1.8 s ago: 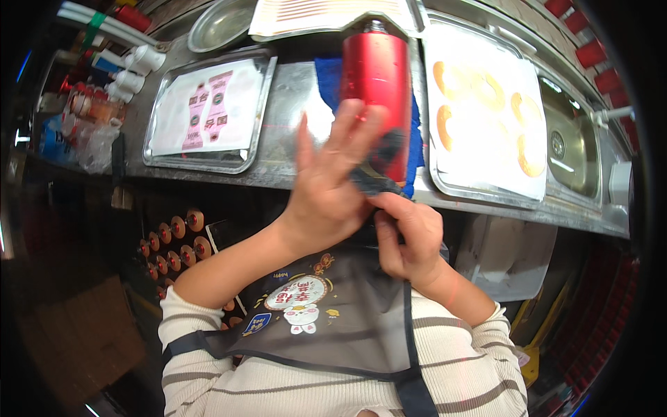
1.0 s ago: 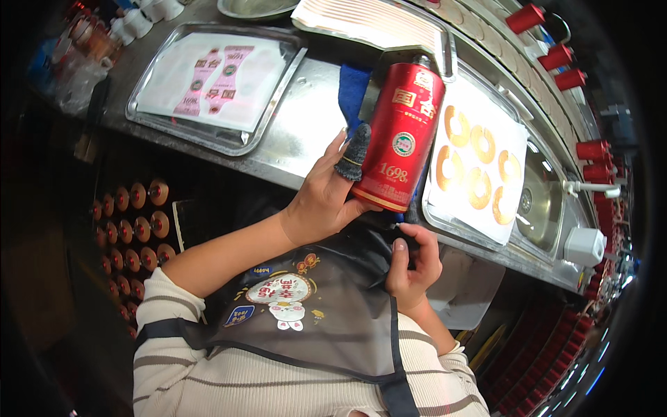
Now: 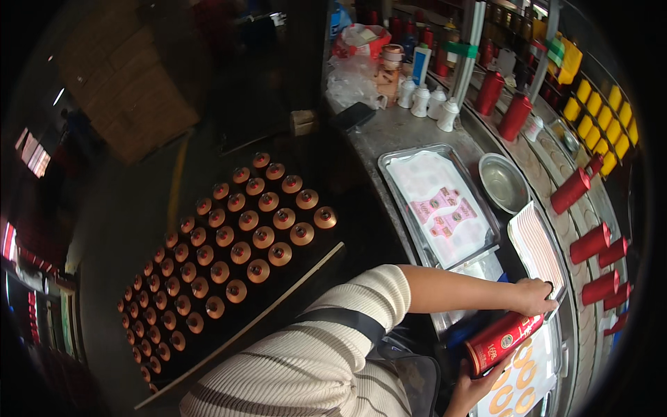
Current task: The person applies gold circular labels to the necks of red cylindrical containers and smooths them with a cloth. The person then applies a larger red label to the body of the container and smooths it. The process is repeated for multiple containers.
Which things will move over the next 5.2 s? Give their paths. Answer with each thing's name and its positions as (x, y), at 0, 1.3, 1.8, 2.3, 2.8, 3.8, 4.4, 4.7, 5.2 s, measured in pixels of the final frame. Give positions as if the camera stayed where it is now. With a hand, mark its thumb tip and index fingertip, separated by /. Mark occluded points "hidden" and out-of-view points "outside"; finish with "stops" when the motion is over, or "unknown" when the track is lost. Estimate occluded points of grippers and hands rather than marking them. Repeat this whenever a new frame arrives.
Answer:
red bottle with gold shoulder and printed label: (504, 339) (162, 371) (170, 377) (179, 383) (177, 386) hidden hidden hidden hidden
red cylindrical bottle: hidden hidden hidden hidden hidden hidden (590, 194) (580, 195) (587, 214)
dark flat scraper: hidden hidden hidden hidden hidden hidden hidden outside (482, 388)
left hand: (552, 306)/(541, 296) (142, 376)/(145, 385) (155, 377)/(155, 382) (169, 384)/(168, 383) (173, 387)/(168, 388) (186, 278)/(187, 275) (563, 229)/(553, 217) (595, 195)/(590, 157) (592, 217)/(591, 183)
right hand: (466, 365)/(512, 351) (420, 299)/(415, 266) (426, 301)/(424, 265) (419, 307)/(421, 269) (420, 313)/(416, 275) (435, 354)/(456, 322) (479, 406)/(504, 390) (488, 396)/(508, 385) (487, 375)/(506, 364)

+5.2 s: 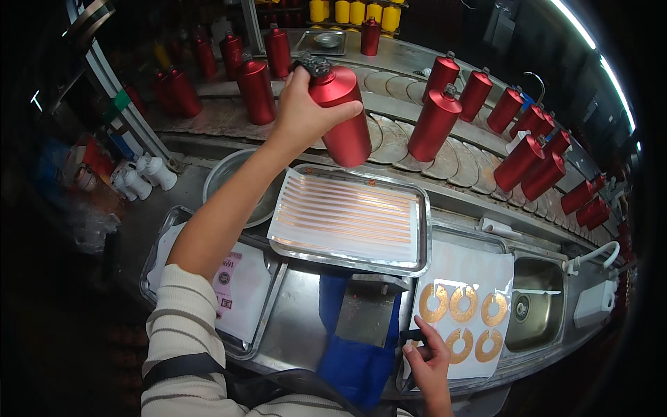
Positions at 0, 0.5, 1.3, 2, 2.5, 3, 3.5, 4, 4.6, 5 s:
red cylindrical bottle: (342, 115) (252, 307) (260, 321) (267, 320) (267, 323) (267, 323) (276, 315) (276, 320) stops
gold C-shaped label: (464, 302) (464, 302) (454, 258) (474, 244) (367, 356) (294, 346) (288, 327) (286, 335) (285, 335) (280, 332)
dark flat scraper: (415, 363) (384, 376) (488, 280) (489, 275) outside (345, 405) (316, 382) (315, 384) stops
left hand: (357, 108)/(326, 77) (264, 342)/(250, 276) (274, 362)/(244, 297) (287, 359)/(265, 281) (272, 410)/(293, 392) (261, 354)/(249, 332) (254, 330)/(259, 275) (265, 355)/(260, 292) (259, 349)/(259, 288) (257, 345)/(254, 286)
right hand: (405, 350)/(418, 319) (363, 371)/(372, 337) (467, 265)/(476, 238) (486, 240)/(486, 240) (356, 377)/(364, 339) (310, 345)/(317, 293) (302, 330)/(337, 264) (293, 342)/(330, 261) (292, 341)/(330, 266) (296, 337)/(319, 268)

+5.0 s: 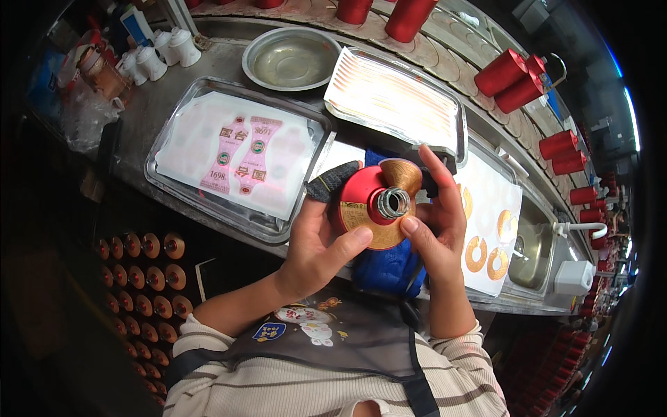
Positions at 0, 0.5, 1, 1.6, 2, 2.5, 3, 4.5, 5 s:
red cylindrical bottle: (373, 202) (367, 202) (367, 203) (367, 203) (360, 200) (358, 205) (352, 206) (361, 211) (361, 211)
gold C-shaped label: (381, 216) (373, 213) (373, 214) (379, 213) (373, 207) (368, 205) (358, 216) (360, 223) (362, 222)
dark flat scraper: (414, 276) (411, 268) (411, 270) (407, 270) (402, 261) (405, 253) (402, 264) (396, 274) (400, 270)
left hand: (368, 232)/(356, 164) (359, 227)/(348, 163) (364, 230)/(349, 161) (353, 246)/(342, 188) (371, 264)/(352, 228) (374, 253)/(349, 216) (374, 261)/(348, 163) (362, 233)/(370, 172) (361, 234)/(370, 174)
right hand: (402, 221)/(421, 153) (399, 213)/(415, 147) (397, 215)/(412, 149) (395, 211)/(414, 148) (391, 204)/(410, 141) (393, 194)/(400, 137) (383, 213)/(403, 147) (380, 219)/(385, 180) (383, 209)/(384, 180)

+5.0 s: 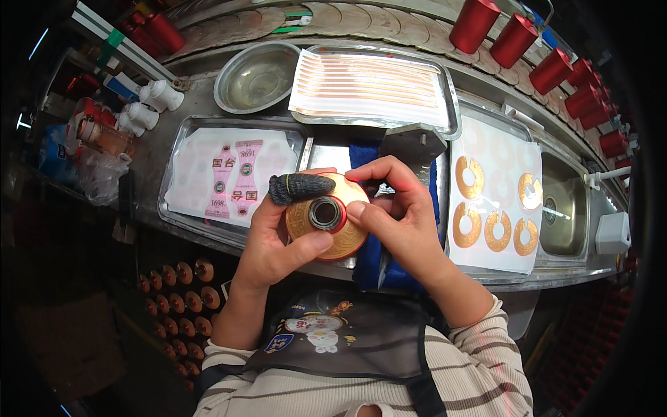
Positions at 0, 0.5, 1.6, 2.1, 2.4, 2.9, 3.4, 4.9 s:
red cylindrical bottle: (327, 217) (328, 217) (333, 217) (335, 213) (341, 213) (349, 203) (356, 196) (368, 187)
gold C-shaped label: (328, 227) (329, 230) (335, 230) (337, 224) (344, 221) (354, 208) (361, 201) (372, 192)
dark flat scraper: (382, 271) (387, 277) (397, 188) (412, 176) (375, 247) (365, 246) (388, 248) (389, 228)
left hand: (326, 241)/(326, 178) (338, 245)/(327, 177) (348, 257)/(333, 179) (349, 260)/(333, 179) (359, 250)/(337, 184) (374, 232)/(337, 176) (385, 221)/(336, 178) (393, 231)/(325, 161)
right hand: (351, 209)/(350, 178) (353, 232)/(355, 182) (384, 192)/(392, 164) (395, 188)/(405, 163) (378, 258)/(362, 254) (362, 256)/(355, 256) (376, 247)/(359, 245) (377, 232)/(375, 221)

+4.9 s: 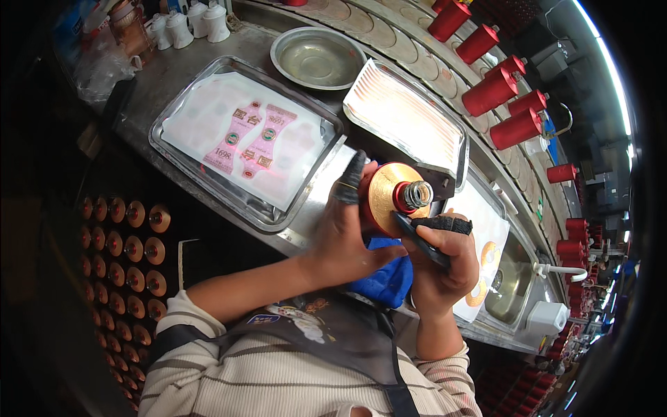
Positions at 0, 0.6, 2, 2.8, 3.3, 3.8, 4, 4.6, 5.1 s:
red cylindrical bottle: (394, 200) (390, 200) (387, 195) (374, 212) (378, 211) (372, 212) (376, 210) (375, 195) (410, 239)
gold C-shaped label: (396, 206) (394, 206) (386, 199) (371, 221) (378, 221) (373, 221) (377, 220) (376, 199) (440, 180)
dark flat scraper: (421, 239) (418, 239) (407, 242) (427, 179) (437, 201) (404, 141) (425, 159) (393, 259) (435, 299)
left hand: (397, 245)/(367, 162) (392, 253)/(383, 168) (395, 230)/(379, 170) (360, 256)/(379, 177) (371, 252)/(384, 183) (368, 258)/(379, 170) (369, 257)/(378, 173) (387, 232)/(362, 159) (445, 238)/(409, 166)
right hand: (402, 240)/(418, 229) (399, 238)/(417, 231) (398, 258)/(408, 247) (425, 174)/(434, 170) (422, 195)/(432, 185) (384, 149)/(394, 137) (406, 161)/(418, 156) (390, 268)/(391, 257) (433, 269)/(434, 261)

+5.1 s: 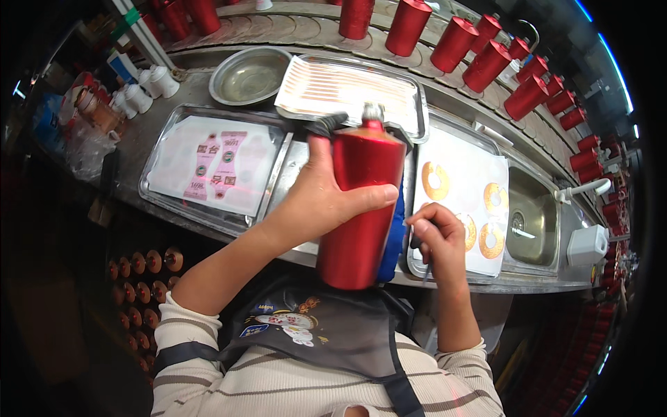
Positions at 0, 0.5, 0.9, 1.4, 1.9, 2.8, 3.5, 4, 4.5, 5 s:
red cylindrical bottle: (361, 203) (373, 219) (375, 213) (383, 209) (384, 212) (384, 215) (376, 210) stops
gold C-shaped label: (369, 134) (385, 166) (386, 158) hidden hidden hidden hidden hidden hidden hidden
pink printed body label: (201, 169) (201, 169) (201, 169) (201, 169) (199, 171) (188, 148) (342, 239) (375, 223) (374, 221) (377, 216)
dark flat scraper: (425, 261) (414, 270) (406, 276) (413, 276) (409, 282) (410, 284) hidden hidden hidden hidden
left hand: (390, 189)/(341, 135) (403, 207)/(357, 171) (403, 195)/(361, 163) (358, 183)/(332, 151) (196, 155)/(191, 140) (187, 123)/(176, 121) (317, 229)/(333, 182) (384, 164)/(377, 151) (370, 272)/(377, 205) (361, 284)/(360, 201)
right hand: (410, 228)/(412, 220) (379, 262)/(398, 216) (382, 246)/(402, 208) (398, 235)/(406, 206) (400, 235)/(404, 210) (394, 242)/(402, 211) (388, 229)/(402, 191) (368, 249)/(383, 204) (376, 233)/(387, 178) (375, 236)/(395, 175)

